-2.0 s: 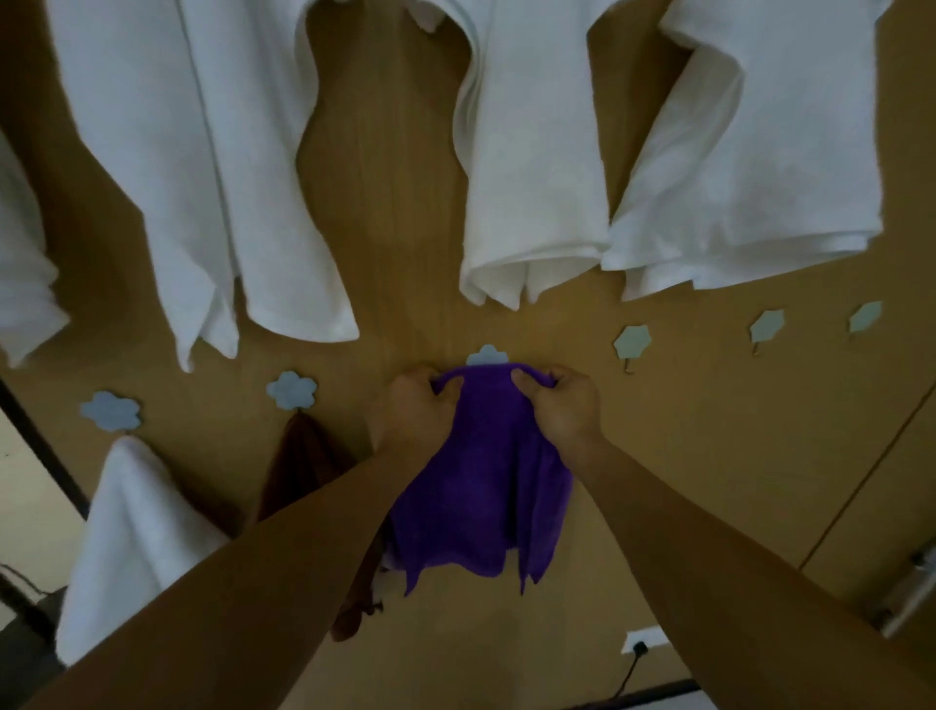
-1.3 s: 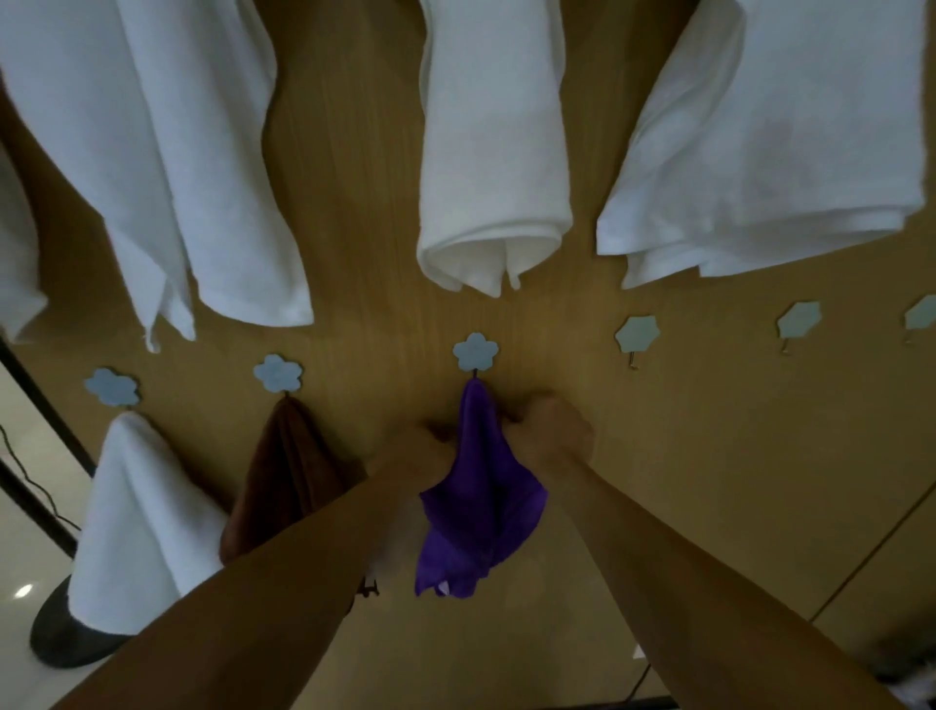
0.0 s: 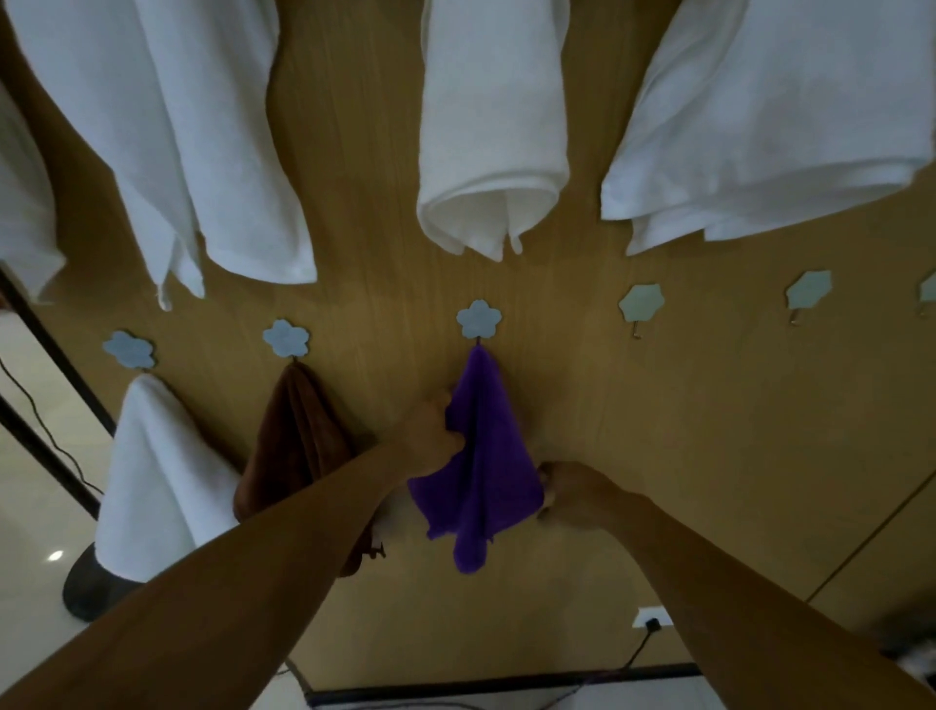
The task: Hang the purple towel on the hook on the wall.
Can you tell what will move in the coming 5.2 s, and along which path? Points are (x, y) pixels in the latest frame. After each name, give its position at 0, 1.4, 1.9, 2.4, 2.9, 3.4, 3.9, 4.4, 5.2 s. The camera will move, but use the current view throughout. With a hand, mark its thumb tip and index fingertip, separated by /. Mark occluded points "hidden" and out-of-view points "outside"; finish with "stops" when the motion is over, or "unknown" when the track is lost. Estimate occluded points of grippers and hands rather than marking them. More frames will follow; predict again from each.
purple towel: (480, 457) (430, 677) stops
left hand: (458, 434)/(458, 402) outside outside outside outside outside outside outside (759, 639)/(755, 657)
right hand: (536, 519)/(533, 491) outside unknown

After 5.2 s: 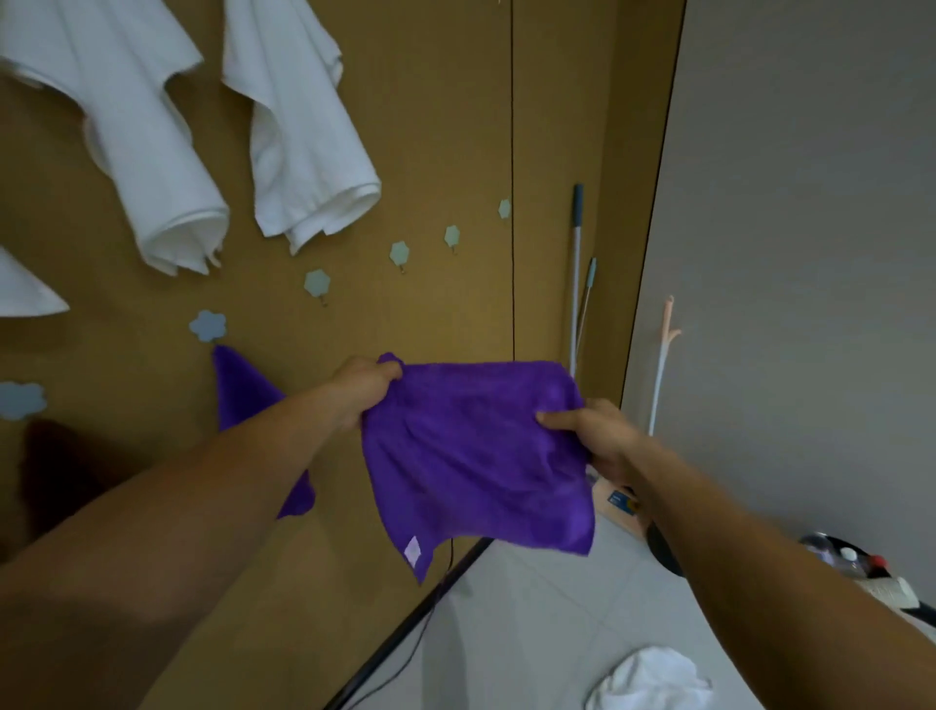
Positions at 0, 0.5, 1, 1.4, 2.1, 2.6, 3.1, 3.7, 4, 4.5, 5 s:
purple towel: (477, 454) (453, 495) (457, 453) (459, 484) (477, 455) (486, 470) (476, 451) (394, 400) (372, 372) (347, 350) (359, 366)
left hand: (401, 375)/(406, 386) (354, 387)/(349, 397) (320, 384)/(322, 387) (327, 382)/(343, 374) (355, 387)/(358, 364) (366, 386)/(357, 386) (348, 365)/(359, 352) (355, 334)/(356, 349) (317, 313)/(323, 327) (287, 302)/(284, 321) (325, 325)/(328, 339)
right hand: (536, 415)/(539, 413) (575, 366)/(575, 379) (559, 368)/(568, 381) (578, 372)/(589, 389) (597, 366)/(627, 351) (586, 384)/(597, 383) (559, 340)/(547, 338) (406, 329)/(419, 334) (372, 306)/(381, 312) (335, 284)/(340, 292) (333, 309)/(359, 320)

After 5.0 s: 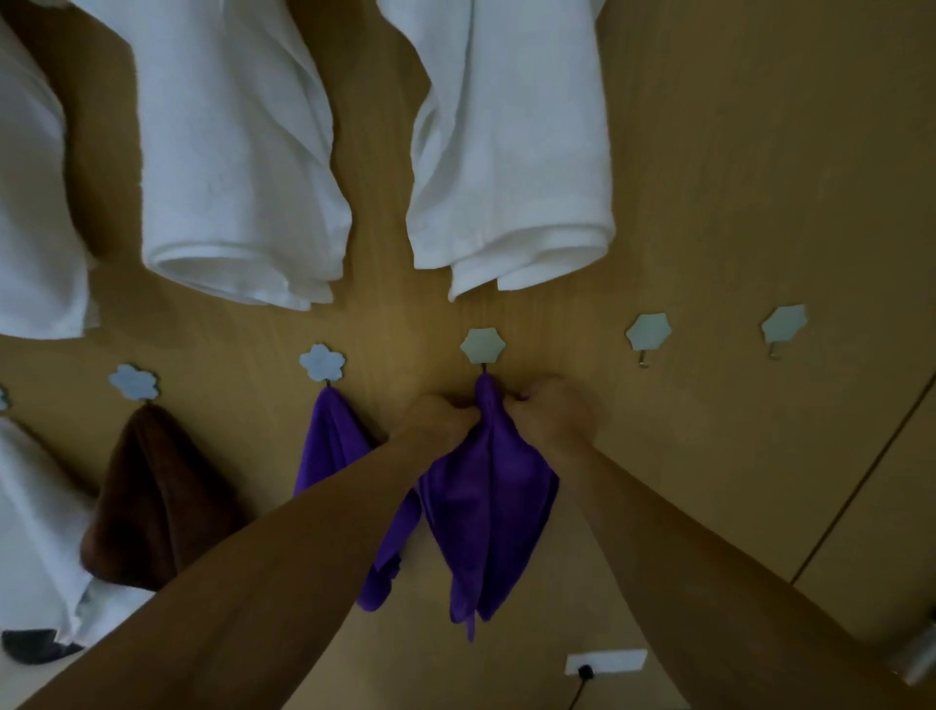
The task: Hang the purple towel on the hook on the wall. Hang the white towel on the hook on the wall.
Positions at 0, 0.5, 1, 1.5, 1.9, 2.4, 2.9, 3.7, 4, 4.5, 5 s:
purple towel: (486, 495) (488, 499) (488, 500) (487, 482) (483, 489) (489, 493) (493, 488) (512, 567) stops
left hand: (479, 401)/(472, 425) (497, 434)/(479, 388) (462, 465)/(477, 450) (472, 456)/(465, 428) (458, 448)/(477, 433) (472, 482)/(474, 458) (476, 453)/(446, 408) outside unknown
right hand: (498, 384)/(524, 419) (498, 419)/(501, 386) (527, 456)/(511, 447) (515, 485)/(525, 461) (506, 443)/(493, 429) (503, 482)/(503, 450) (501, 474)/(539, 430) outside unknown

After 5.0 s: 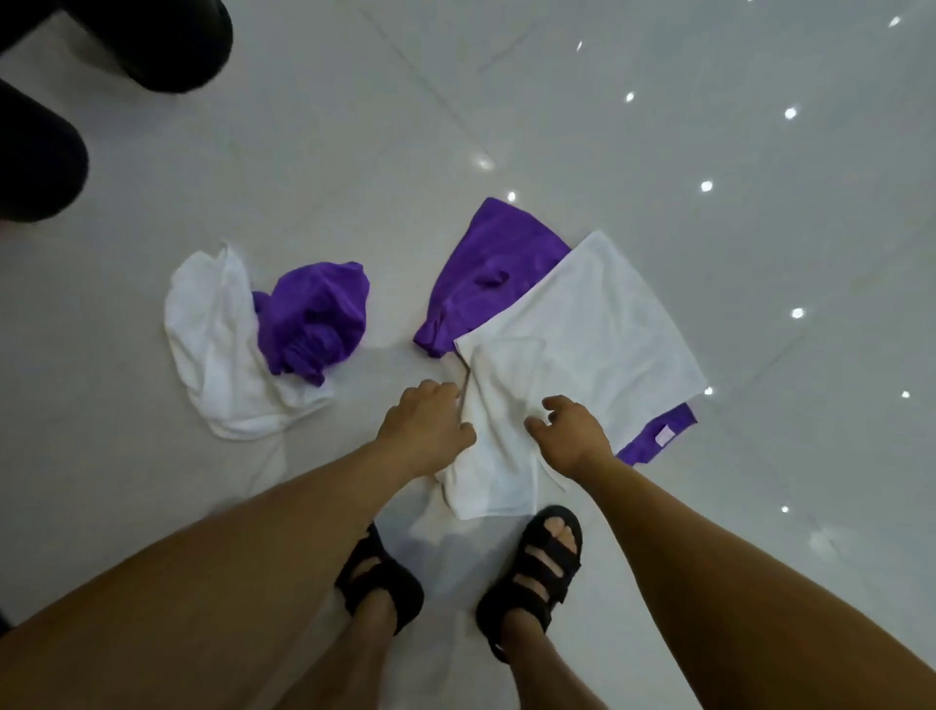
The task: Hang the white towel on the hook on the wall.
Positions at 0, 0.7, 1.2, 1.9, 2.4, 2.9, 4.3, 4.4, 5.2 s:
white towel: (500, 432) (463, 434) outside hidden hidden hidden hidden hidden hidden
left hand: (471, 423)/(453, 391) (396, 419)/(382, 384) unknown
right hand: (528, 416)/(545, 400) (475, 372)/(475, 373) unknown

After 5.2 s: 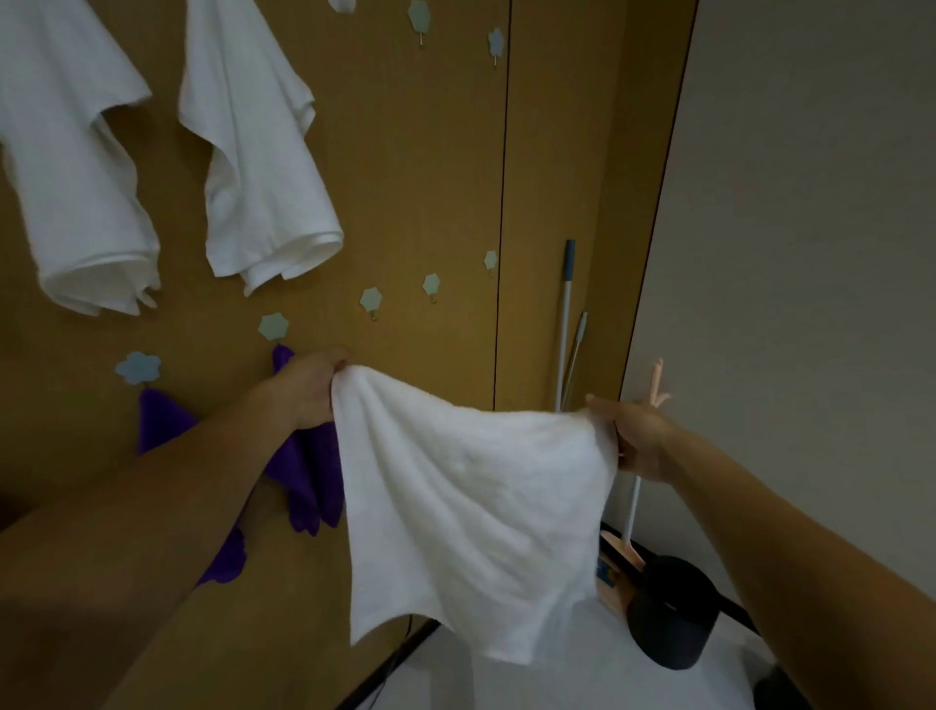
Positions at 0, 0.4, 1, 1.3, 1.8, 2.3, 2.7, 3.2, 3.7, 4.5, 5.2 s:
white towel: (471, 505) (471, 482) (467, 488) (457, 510) (462, 495) (457, 512) (439, 503) (466, 460) (491, 400) (444, 331) (404, 195)
left hand: (353, 371)/(344, 372) (350, 367)/(355, 353) (347, 373)/(346, 382) (356, 408)/(348, 405) (353, 448)/(362, 436) (360, 453)/(355, 441) (358, 423)/(337, 436) (373, 347)/(354, 368) (383, 308)/(391, 286) (411, 201)/(406, 221) (369, 46)/(362, 57)
right hand: (580, 403)/(579, 423) (587, 399)/(592, 418) (589, 378)/(599, 418) (581, 394)/(591, 428) (587, 382)/(601, 410) (588, 378)/(605, 413) (545, 408)/(576, 394) (565, 351)/(574, 356) (573, 294)/(557, 297) (465, 209)/(475, 220) (407, 54)/(414, 74)

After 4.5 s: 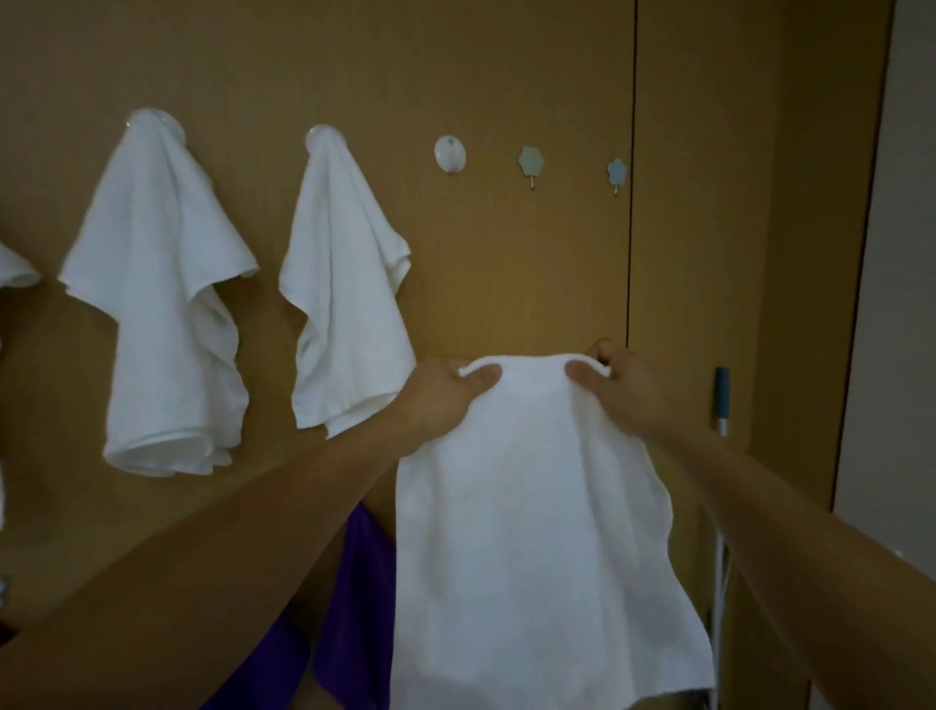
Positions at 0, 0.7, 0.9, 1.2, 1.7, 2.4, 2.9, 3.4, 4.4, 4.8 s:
white towel: (534, 534) (501, 341) (483, 299) (460, 288) (462, 291) (464, 293) (463, 301) (476, 305) (469, 300) hidden
left hand: (498, 360)/(492, 381) (469, 199)/(462, 209) (443, 142)/(438, 156) (422, 120)/(410, 132) (446, 158)/(414, 150) (449, 178)/(447, 188) (448, 226)/(437, 223) (476, 224)/(444, 186) (582, 484)/(584, 427) outside
right hand: (571, 363)/(584, 374) (510, 200)/(519, 217) (491, 146)/(502, 162) (469, 126)/(476, 130) (481, 160)/(485, 155) (470, 181)/(462, 170) (469, 227)/(472, 217) (496, 217)/(490, 219) (632, 500)/(659, 463) outside

